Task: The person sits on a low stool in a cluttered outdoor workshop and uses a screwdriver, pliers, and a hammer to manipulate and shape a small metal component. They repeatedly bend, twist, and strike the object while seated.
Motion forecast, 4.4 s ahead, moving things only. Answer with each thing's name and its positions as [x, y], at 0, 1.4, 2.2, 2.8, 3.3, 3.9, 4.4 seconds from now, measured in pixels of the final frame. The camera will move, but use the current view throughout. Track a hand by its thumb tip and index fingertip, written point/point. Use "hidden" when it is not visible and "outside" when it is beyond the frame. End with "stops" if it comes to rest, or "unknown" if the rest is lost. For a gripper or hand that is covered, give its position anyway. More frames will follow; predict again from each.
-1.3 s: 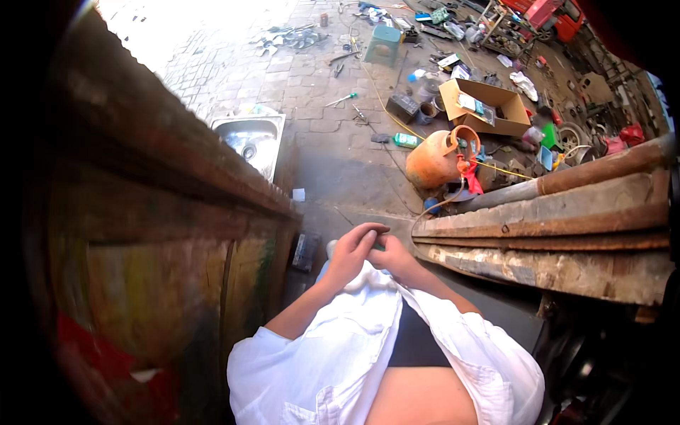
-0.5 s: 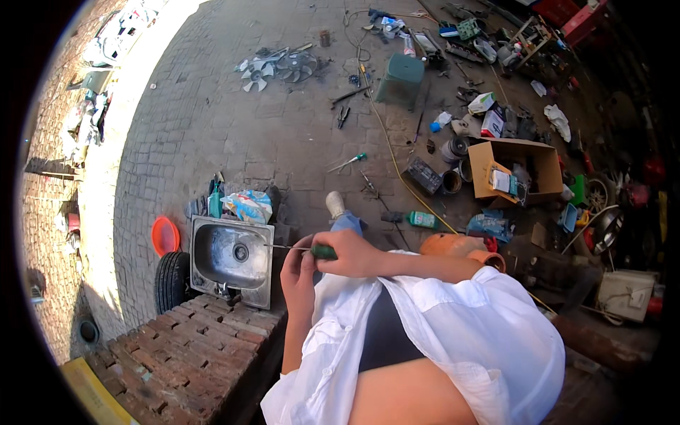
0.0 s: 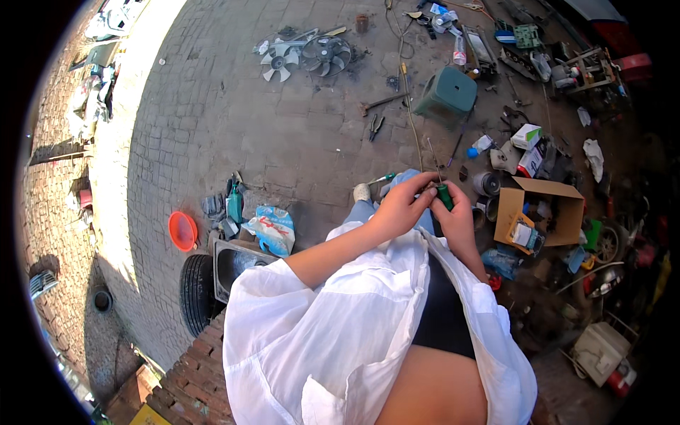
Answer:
green-handled screwdriver: [442, 190] outside [393, 35] [391, 46] [401, 71] [409, 74] [413, 82]
left hand: [431, 192]/[437, 179] outside [393, 32]/[396, 35] [384, 45]/[385, 44] [398, 73]/[397, 70] [410, 79]/[408, 78] [415, 92]/[415, 90]
right hand: [430, 195]/[429, 187] outside [398, 31]/[397, 29] [399, 41]/[396, 34] [411, 67]/[409, 62] [415, 64]/[413, 67] [416, 76]/[415, 79]

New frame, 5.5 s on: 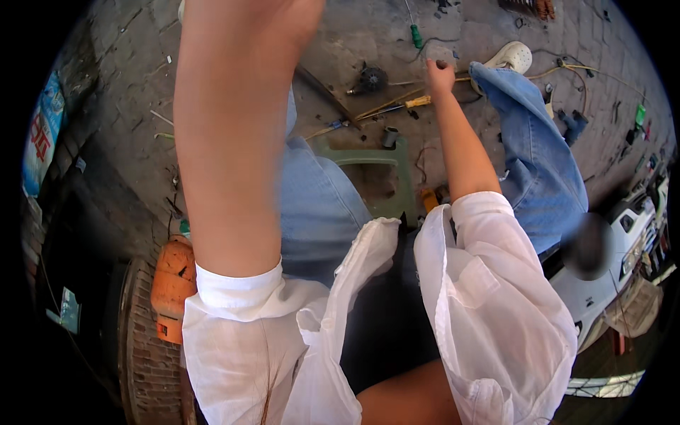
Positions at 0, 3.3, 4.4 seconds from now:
green-handled screwdriver: [414, 31] [390, 89] [388, 291]
right hand: [422, 60]/[429, 61] [381, 99]/[395, 99] [412, 325]/[411, 303]

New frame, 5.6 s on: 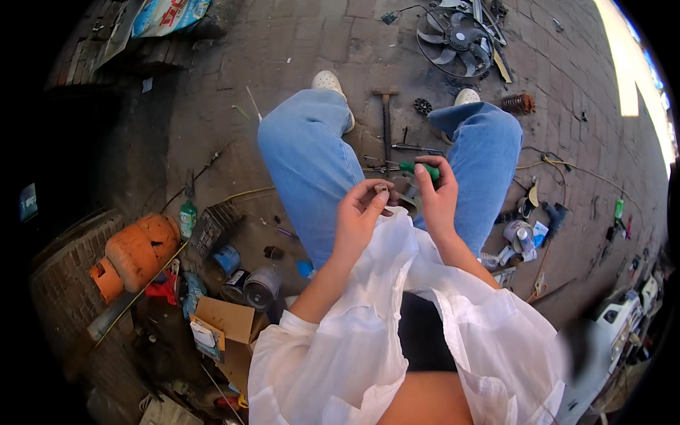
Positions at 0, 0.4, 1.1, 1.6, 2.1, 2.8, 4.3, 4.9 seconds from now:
green-handled screwdriver: [409, 167] [441, 124] [482, 140] [357, 82] [430, 140] [440, 222] [421, 232] [491, 256]
small copper-wound metal component: [380, 189] [385, 202] [416, 222] [276, 205] [312, 195] [410, 214] [370, 238] [352, 236]
left hand: [384, 192]/[390, 185] [390, 209]/[391, 197] [427, 237]/[424, 221] [278, 211]/[283, 204] [322, 207]/[306, 194] [404, 231]/[392, 200] [364, 252]/[356, 222] [341, 248]/[343, 215]
right hand: [417, 166]/[419, 163] [460, 124]/[455, 120] [499, 141]/[493, 141] [368, 76]/[373, 76] [459, 126]/[450, 128] [413, 216]/[420, 198] [414, 243]/[429, 217] [529, 283]/[509, 228]

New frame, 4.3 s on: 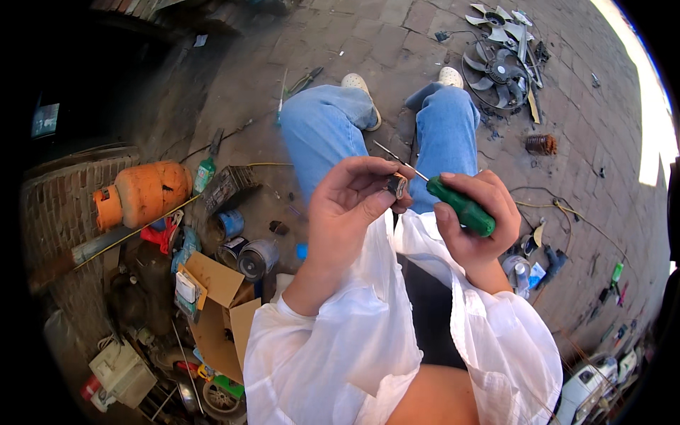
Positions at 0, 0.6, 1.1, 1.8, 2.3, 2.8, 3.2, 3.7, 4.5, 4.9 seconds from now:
green-handled screwdriver: [441, 190] [499, 217] [494, 235] [477, 281] [466, 303] [459, 245] [452, 233] [472, 224] [454, 230] [447, 206]
small copper-wound metal component: [397, 185] [383, 177] [382, 190] [383, 227] [374, 237] [389, 220] [409, 217] [399, 212] [401, 207] [405, 210]
left hand: [389, 195]/[389, 168] [372, 185]/[379, 159] [374, 198]/[374, 170] [386, 241]/[390, 210] [373, 243]/[367, 220] [389, 228]/[386, 205] [399, 224]/[403, 202] [397, 228]/[398, 192] [390, 219]/[405, 193] [405, 228]/[398, 186]
right hand: [432, 203]/[451, 175] [532, 238]/[516, 199] [525, 259]/[511, 216] [500, 311]/[499, 259] [478, 333]/[489, 291] [420, 227]/[427, 214] [420, 224]/[429, 215] [434, 216]/[443, 208] [407, 219]/[416, 196] [418, 206]/[409, 206]

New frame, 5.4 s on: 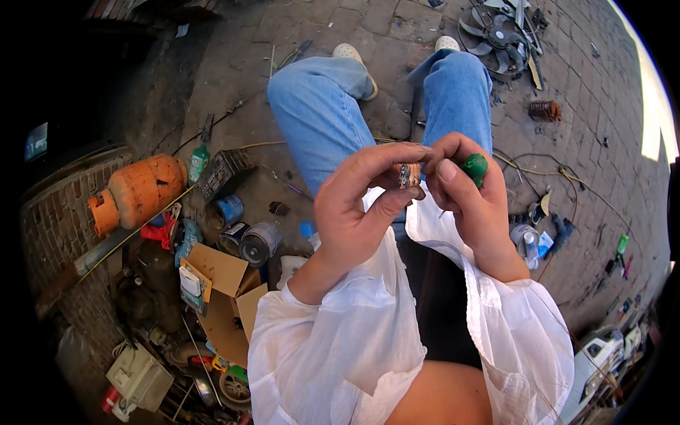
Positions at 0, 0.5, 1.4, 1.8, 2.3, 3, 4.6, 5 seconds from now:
green-handled screwdriver: [472, 171] [521, 174] [528, 201] [526, 213] [504, 191] [398, 106] [387, 83] [387, 83]
small copper-wound metal component: [409, 175] [409, 172] [398, 165] [394, 167] [388, 157] [337, 52] [263, 57] [313, 85]
pliers with green and yellow handles: [295, 52] [295, 52] [295, 52] [295, 52] [295, 52] [295, 52] [344, 23] [427, 61]
left hand: [417, 194]/[411, 153] [406, 183]/[406, 150] [395, 175]/[395, 147] [383, 177]/[389, 151] [381, 170]/[384, 141] [333, 57]/[333, 48] [256, 61]/[261, 56] [303, 86]/[310, 80]
right hand: [442, 163]/[432, 168] [490, 162]/[477, 159] [591, 222]/[536, 181] [554, 234]/[537, 200] [480, 185]/[487, 167] [392, 107]/[398, 94] [331, 39]/[341, 48] [423, 84]/[426, 84]

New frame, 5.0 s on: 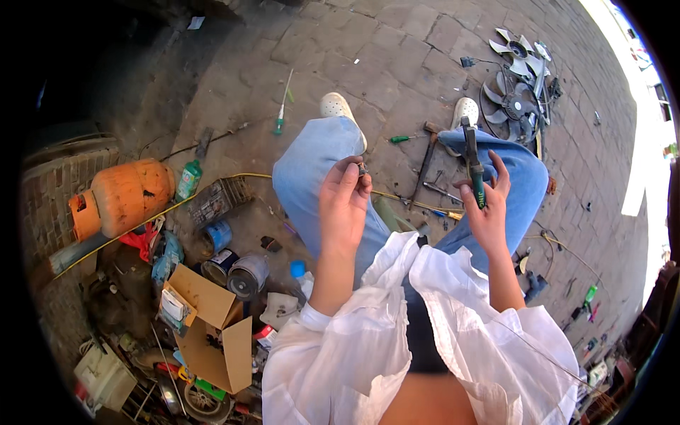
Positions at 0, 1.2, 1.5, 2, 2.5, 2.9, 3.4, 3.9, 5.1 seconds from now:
small copper-wound metal component: [361, 169] [411, 278] [409, 278] [409, 270] [414, 272] [415, 281] [418, 224] [420, 265] [430, 290]
pliers with green and yellow handles: [474, 165] [440, 294] [441, 294] [439, 295] [445, 293] [445, 292] [451, 235] [520, 245] [456, 300]
left hand: [351, 168]/[358, 160] [405, 275]/[405, 264] [401, 275]/[406, 254] [390, 264]/[411, 251] [400, 273]/[410, 256] [410, 281]/[412, 267] [405, 219]/[410, 211] [404, 259]/[421, 246] [421, 291]/[424, 272]
right hand: [464, 188]/[465, 185] [439, 326]/[447, 316] [440, 316]/[441, 304] [439, 323]/[432, 317] [442, 329]/[446, 317] [441, 322]/[449, 312] [455, 257]/[461, 249] [484, 273]/[478, 283] [450, 326]/[457, 314]

